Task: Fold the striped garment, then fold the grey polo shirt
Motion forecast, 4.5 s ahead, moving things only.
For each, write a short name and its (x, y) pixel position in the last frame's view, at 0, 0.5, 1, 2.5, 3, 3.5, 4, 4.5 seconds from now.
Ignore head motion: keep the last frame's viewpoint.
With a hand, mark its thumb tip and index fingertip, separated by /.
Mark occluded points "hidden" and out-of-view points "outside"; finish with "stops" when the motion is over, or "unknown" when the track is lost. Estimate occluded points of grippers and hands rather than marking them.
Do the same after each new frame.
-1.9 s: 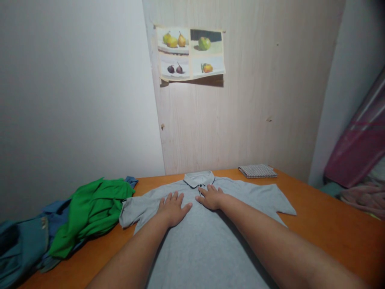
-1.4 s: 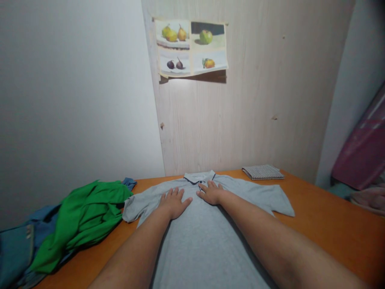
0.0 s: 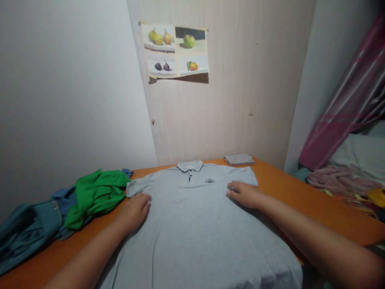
grey polo shirt: (190, 215) (190, 215) (193, 217) (191, 220) (190, 219) (191, 216) (195, 209) (200, 204)
left hand: (149, 202)/(151, 202) (112, 235)/(112, 240) (116, 265)/(102, 279) (90, 282)/(94, 265) (94, 276)/(98, 259) (182, 230)/(180, 219) (278, 231)/(277, 230) (298, 264)/(306, 262)
right hand: (228, 193)/(228, 187) (239, 226)/(233, 217) (270, 235)/(268, 236) (274, 243)/(273, 241) (295, 266)/(305, 285) outside/(291, 285) (305, 288)/outside outside

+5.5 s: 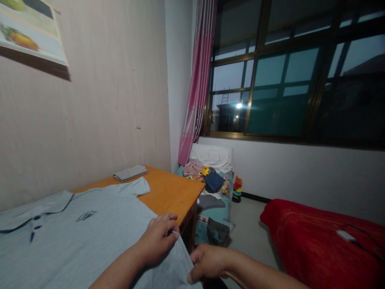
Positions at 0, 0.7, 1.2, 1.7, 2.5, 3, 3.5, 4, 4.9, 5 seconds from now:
grey polo shirt: (72, 261) (62, 281) (59, 282) (42, 284) stops
left hand: (175, 236)/(178, 237) (178, 234)/(179, 233) (151, 216)/(152, 215) (156, 219)/(154, 217) (143, 217)/(144, 217) (137, 219)/(139, 217) (136, 209)/(136, 212) (127, 202)/(133, 208) (121, 201)/(130, 207) (123, 201)/(130, 207)
right hand: (191, 286)/(191, 280) outside outside (182, 232)/(187, 239) (156, 235)/(152, 228) (150, 231)/(146, 226) (143, 225)/(140, 220) (135, 223)/(139, 211) (127, 224)/(129, 212) (127, 225)/(129, 211)

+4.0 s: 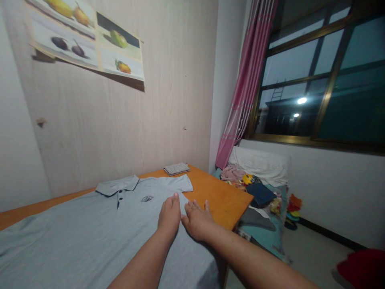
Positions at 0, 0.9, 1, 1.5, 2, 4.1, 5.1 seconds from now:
left hand: (176, 194)/(179, 202) (172, 193)/(177, 199) (173, 193)/(177, 200) (173, 195)/(174, 200) (136, 224)/(130, 221) (114, 204)/(113, 206) unknown
right hand: (181, 216)/(184, 206) (175, 215)/(176, 203) stops

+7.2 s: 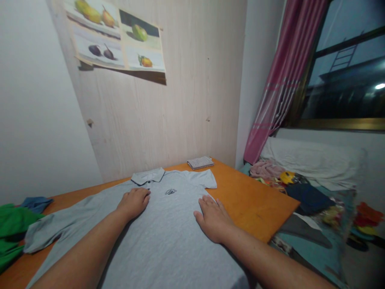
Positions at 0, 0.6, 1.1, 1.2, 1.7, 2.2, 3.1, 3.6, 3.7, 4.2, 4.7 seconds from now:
left hand: (148, 197)/(150, 194) (148, 197)/(149, 193) (147, 198)/(148, 192) (147, 198)/(148, 192) (174, 212)/(167, 199) (172, 216)/(166, 201) (145, 238)/(142, 214) (145, 241)/(142, 214) (145, 241)/(142, 214) (144, 235)/(141, 214) unknown

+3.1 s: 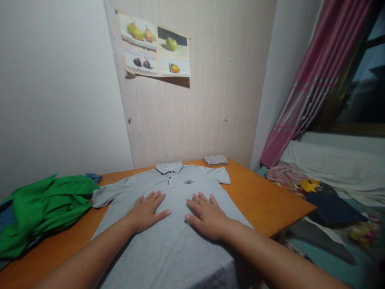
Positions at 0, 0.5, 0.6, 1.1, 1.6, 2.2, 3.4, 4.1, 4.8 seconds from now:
right hand: (190, 217)/(190, 202) (209, 227)/(208, 213) (199, 219)/(198, 207) (211, 228)/(209, 209) (178, 238)/(177, 218) (205, 246)/(202, 236) (211, 225)/(213, 206) (223, 223)/(220, 211) outside

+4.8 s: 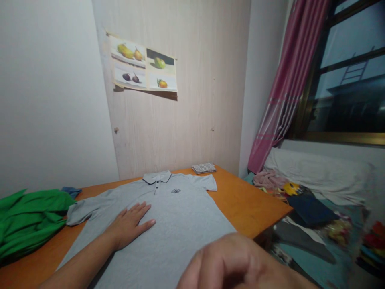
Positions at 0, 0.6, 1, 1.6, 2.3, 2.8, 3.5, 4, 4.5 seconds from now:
grey polo shirt: (158, 229) (158, 229) (158, 229) (158, 229) (158, 229) (158, 229) (158, 240) (161, 240) (173, 245)

